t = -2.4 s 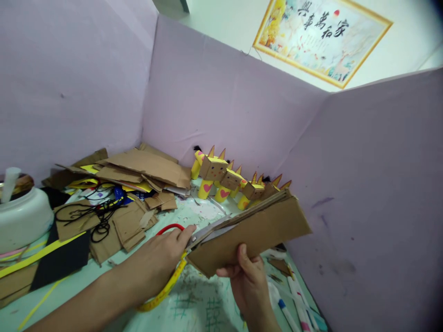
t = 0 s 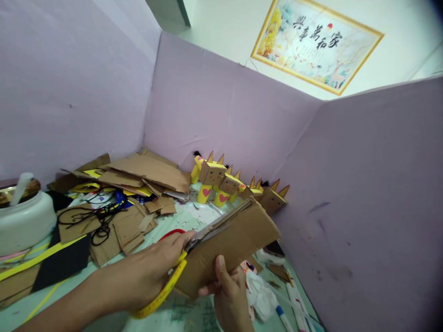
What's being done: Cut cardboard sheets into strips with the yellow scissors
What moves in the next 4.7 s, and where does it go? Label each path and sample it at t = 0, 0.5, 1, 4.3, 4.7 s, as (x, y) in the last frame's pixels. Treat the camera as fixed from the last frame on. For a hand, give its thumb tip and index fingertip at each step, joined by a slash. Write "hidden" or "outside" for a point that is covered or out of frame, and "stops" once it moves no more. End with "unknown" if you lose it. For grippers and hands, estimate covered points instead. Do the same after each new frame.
yellow and red handled scissors: (182, 254) (183, 253) (187, 252) (188, 252) (188, 246)
plain cardboard rectangle: (227, 249) (228, 247) (240, 244) (192, 308) (192, 308)
creased cardboard rectangle with torn marks: (232, 212) (231, 216) (237, 216) (232, 256) (224, 260)
right hand: (220, 255)/(211, 250) (218, 256)/(214, 253) (219, 255)/(220, 253) (232, 252)/(232, 234) (233, 252)/(229, 235)

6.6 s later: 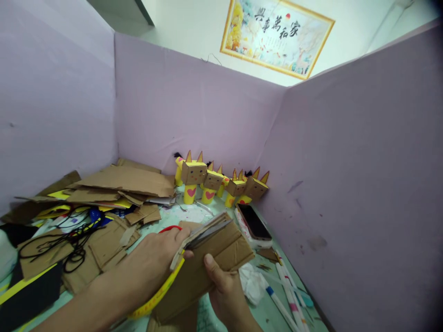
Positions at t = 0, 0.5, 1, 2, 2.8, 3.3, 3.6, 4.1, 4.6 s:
yellow and red handled scissors: (183, 251) (178, 250) (174, 248) (150, 251) (140, 230) (123, 244) (112, 254) stops
plain cardboard rectangle: (181, 319) (181, 319) (181, 319) (181, 319) (181, 319) (181, 319) (175, 289) (152, 253) (170, 262)
creased cardboard rectangle with torn marks: hidden (201, 268) (189, 280) (216, 257) (208, 233) (232, 224) (225, 228) (212, 235) (201, 251)
thin cardboard strip: hidden (179, 249) (111, 331) outside stops

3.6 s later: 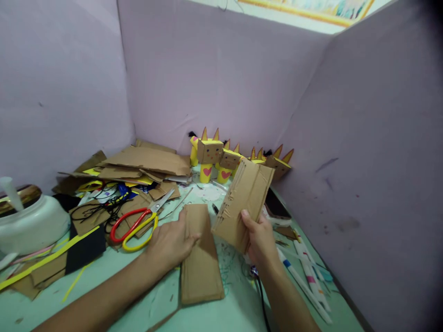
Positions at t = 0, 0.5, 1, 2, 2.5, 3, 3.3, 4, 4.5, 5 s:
plain cardboard rectangle: (200, 253) (176, 221) (196, 228) (210, 224) (209, 221) (210, 223) (209, 222) (227, 239) (221, 242) (213, 235)
creased cardboard rectangle with torn marks: (244, 204) (230, 210) (220, 223) (232, 220) (231, 214) (213, 262) hidden hidden hidden hidden
left hand: (196, 233)/(188, 212) (172, 206)/(172, 205) (188, 210)/(181, 209) (205, 223)/(198, 227) (207, 226)/(209, 226) unknown
right hand: (241, 209)/(241, 204) (232, 212)/(230, 208) (219, 217)/(203, 217) (217, 221)/(214, 216) (215, 221)/(214, 216) (216, 221)/(214, 219) (216, 220)/(218, 218) (248, 206)/(244, 201) (241, 211)/(237, 205) (216, 229)/(223, 244)

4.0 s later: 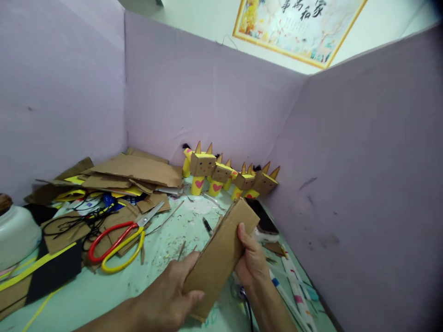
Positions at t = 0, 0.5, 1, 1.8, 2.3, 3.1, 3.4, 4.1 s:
plain cardboard rectangle: (219, 258) (212, 261) (201, 254) (196, 251) (194, 251) (162, 199) (144, 201) (144, 201)
creased cardboard rectangle with torn marks: hidden hidden hidden (208, 254) (210, 255) (201, 243) (191, 275) (183, 293)
left hand: (201, 296)/(210, 270) (209, 270)/(211, 257) (199, 243)/(199, 243) (197, 237)/(194, 236) (197, 236)/(194, 232) (158, 204)/(161, 195) (170, 208)/(165, 201) (176, 216)/(172, 217)
right hand: (240, 222)/(235, 217) (232, 228)/(229, 220) (207, 246)/(213, 263) (216, 235)/(202, 248) (212, 237)/(207, 251) (222, 237)/(224, 248) (205, 249)/(208, 263) (200, 261)/(186, 261)

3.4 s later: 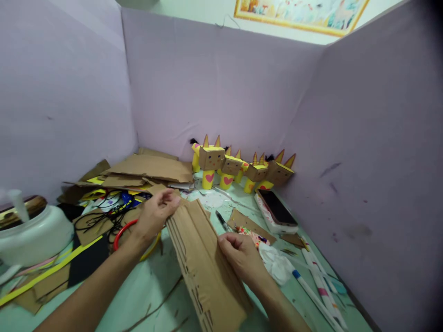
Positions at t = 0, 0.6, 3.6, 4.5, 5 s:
yellow and red handled scissors: (138, 235) (138, 235) (167, 214) (198, 254) (189, 230)
creased cardboard rectangle with torn marks: (206, 266) (200, 283) (238, 221) (274, 212) (290, 207)
thin cardboard strip: (163, 302) (163, 302) (163, 302) (163, 302) (168, 238)
left hand: (182, 202)/(176, 196) (188, 210)/(184, 211) (186, 218)/(173, 205) (219, 239)/(214, 245) (200, 219)/(192, 218)
right hand: (219, 240)/(223, 254) (214, 252)/(201, 253) (239, 223)/(237, 220) (254, 216)/(260, 211) (259, 215)/(266, 210)

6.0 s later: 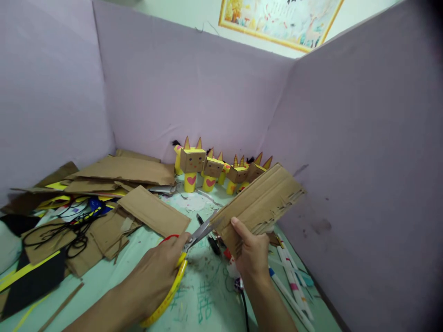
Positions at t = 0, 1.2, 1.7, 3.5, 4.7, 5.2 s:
creased cardboard rectangle with torn marks: (258, 208) (251, 210) (242, 215) (232, 227) (229, 229) (225, 233)
left hand: (184, 259)/(195, 242) (176, 262)/(192, 246) (169, 259)/(185, 244) (169, 249)/(182, 241) (182, 245)/(184, 240) (184, 243)/(187, 236)
right hand: (235, 217)/(244, 207) (226, 222)/(231, 216) (212, 231)/(225, 216) (215, 234)/(224, 218) (206, 237)/(213, 228) (202, 241)/(211, 230)

